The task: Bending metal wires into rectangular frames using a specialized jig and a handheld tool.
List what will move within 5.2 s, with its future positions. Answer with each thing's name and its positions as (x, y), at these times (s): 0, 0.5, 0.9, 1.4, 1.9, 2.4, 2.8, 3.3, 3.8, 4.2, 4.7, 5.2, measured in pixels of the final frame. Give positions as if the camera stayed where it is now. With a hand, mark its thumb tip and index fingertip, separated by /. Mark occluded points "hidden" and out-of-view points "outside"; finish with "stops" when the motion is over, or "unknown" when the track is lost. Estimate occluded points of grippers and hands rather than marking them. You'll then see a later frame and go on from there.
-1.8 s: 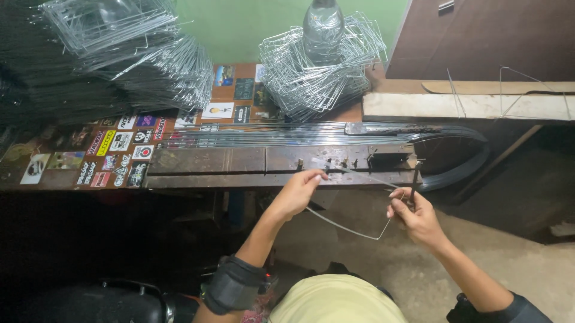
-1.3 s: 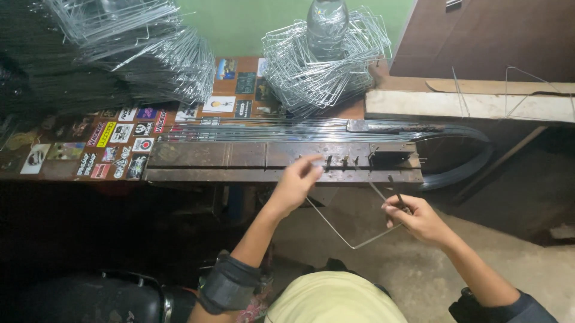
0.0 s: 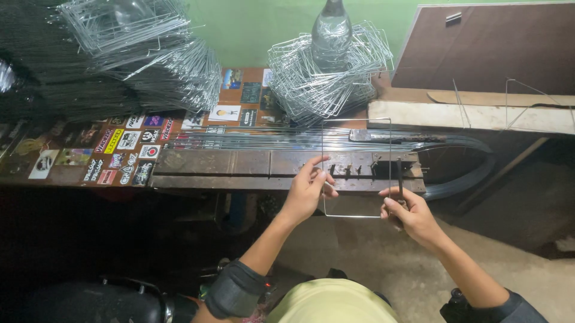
rectangular wire frame: (358, 168) (350, 164) (360, 151) (347, 40) (336, 49) hidden hidden hidden hidden hidden hidden hidden
metal rod bending tool: (401, 187) (406, 160) (418, 127) (432, 107) (401, 138) (381, 141) (378, 141) (388, 129) (435, 151) (448, 171) (409, 173) (414, 173)
long metal wire: hidden hidden hidden hidden hidden hidden hidden hidden (392, 155) (372, 167) (385, 172) (393, 169)
left hand: (324, 173)/(328, 158) (300, 152)/(307, 151) (302, 142)/(308, 144) (291, 68)/(298, 73) (300, 59)/(305, 58) (300, 103)/(293, 98) (311, 153)/(306, 144) (319, 164)/(306, 152) (302, 159)/(285, 135) (302, 166)/(296, 143) (350, 192)/(343, 161) (344, 186)/(339, 157)
right hand: (389, 201)/(381, 196) (398, 181)/(387, 170) (411, 144)/(399, 137) (428, 119)/(415, 119) (402, 151)/(398, 151) (396, 149)/(380, 141) (393, 151)/(380, 144) (399, 140)/(395, 132) (438, 161)/(436, 156) (447, 179)/(448, 171) (415, 183)/(414, 170) (416, 179)/(416, 169)

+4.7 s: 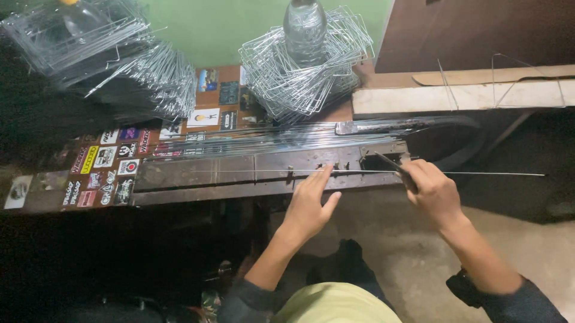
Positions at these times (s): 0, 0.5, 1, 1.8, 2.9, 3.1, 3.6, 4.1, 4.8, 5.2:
metal rod bending tool: (399, 170) (404, 169) (417, 160) (423, 151) (422, 152) (428, 151) (448, 140) (427, 131) (398, 131) (399, 133)
long metal wire: (373, 171) (381, 168) (399, 164) (416, 156) (411, 157) (413, 157) (415, 156) (409, 157) (404, 158) (404, 158)
left hand: (338, 196)/(328, 164) (331, 191)/(323, 161) (320, 172)/(319, 168) (331, 169)/(334, 162) (345, 183)/(330, 161) (346, 184)/(331, 162) (346, 184)/(329, 163) (347, 182)/(336, 160) (351, 183)/(335, 158) (353, 184)/(335, 157)
right hand: (406, 179)/(404, 167) (406, 176)/(405, 165) (421, 168)/(423, 162) (428, 159)/(430, 155) (423, 160)/(425, 153) (433, 160)/(434, 149) (462, 138)/(459, 128) (432, 132)/(437, 122) (400, 119)/(403, 118) (408, 126)/(403, 121)

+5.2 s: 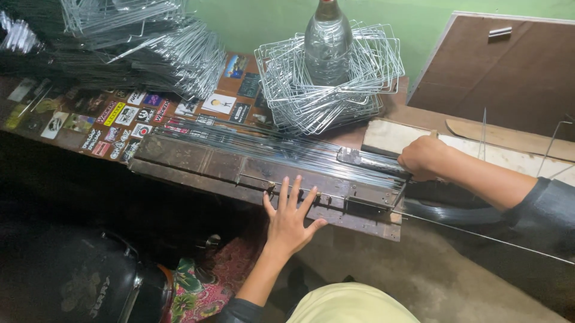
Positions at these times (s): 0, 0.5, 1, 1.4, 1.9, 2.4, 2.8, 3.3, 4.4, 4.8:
metal rod bending tool: (407, 179) (406, 179) (402, 178) (402, 178) (409, 186) (418, 191) (423, 199) (425, 207) (419, 225) (417, 229)
long metal wire: (395, 212) (396, 211) (395, 211) (395, 211) (394, 209) (392, 211) (390, 212) (386, 215) (382, 217) (381, 220)
right hand: (419, 176)/(417, 168) (422, 172)/(416, 169) (419, 170)/(412, 167) (420, 168)/(411, 166) (428, 184)/(429, 182) (436, 197)/(435, 195) (436, 211)/(444, 209) (438, 224)/(449, 223) (421, 247)/(434, 249) (418, 252)/(434, 252)

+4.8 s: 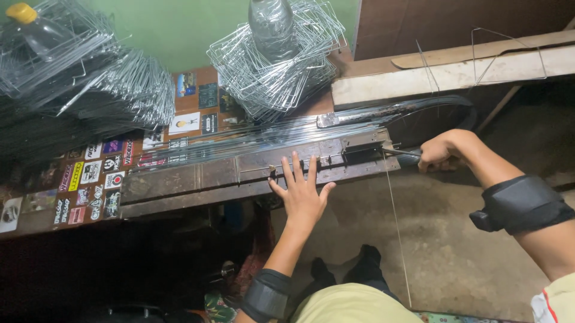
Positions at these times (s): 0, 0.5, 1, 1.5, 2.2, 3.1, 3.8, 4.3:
metal rod bending tool: (413, 154) (414, 149) (402, 177) (410, 178) (414, 129) (414, 138) (405, 132) (402, 131)
long metal wire: (385, 157) (383, 153) (386, 150) (393, 146) (334, 132) (334, 149) stops
left hand: (333, 184)/(312, 156) (332, 185)/(311, 156) (333, 182)/(313, 155) (320, 166)/(315, 149) (300, 179)/(299, 173) (338, 216)/(331, 184) (320, 196)/(318, 183) (326, 175)/(328, 153)
right hand: (422, 172)/(435, 165) (425, 156)/(433, 154) (397, 179)/(395, 184) (397, 181)/(394, 181) (414, 136)/(411, 127) (424, 141)/(419, 137) (405, 140)/(411, 132) (403, 141)/(410, 134)

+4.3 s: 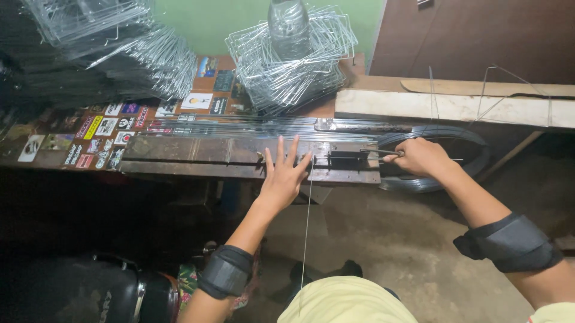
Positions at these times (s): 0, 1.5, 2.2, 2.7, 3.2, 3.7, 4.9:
metal rod bending tool: (391, 153) (386, 145) (378, 138) (379, 138) (378, 141) (381, 146) (396, 157)
right hand: (388, 161)/(398, 157) (400, 136)/(408, 131) (387, 124)/(387, 124) (381, 123)/(384, 124) (381, 126)/(384, 126) (395, 131)/(394, 132) (414, 161)/(421, 157)

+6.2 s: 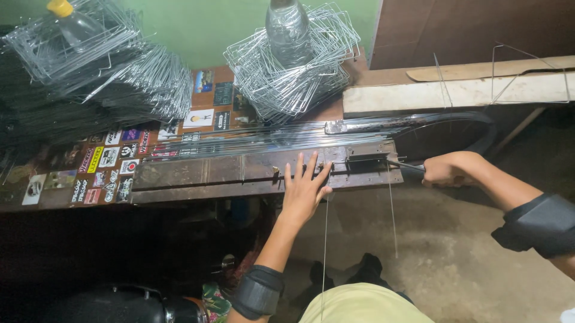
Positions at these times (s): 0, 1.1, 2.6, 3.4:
metal rod bending tool: (416, 168) (409, 176) (381, 181) (403, 152)
long metal wire: (332, 163) (333, 164) (295, 166) (300, 189)
left hand: (330, 189)/(330, 163) (332, 191)/(330, 165) (276, 168)/(280, 165) (301, 207)/(295, 177)
right hand: (426, 186)/(437, 185) (405, 180)/(409, 187) (372, 188)/(370, 177) (393, 155)/(400, 149)

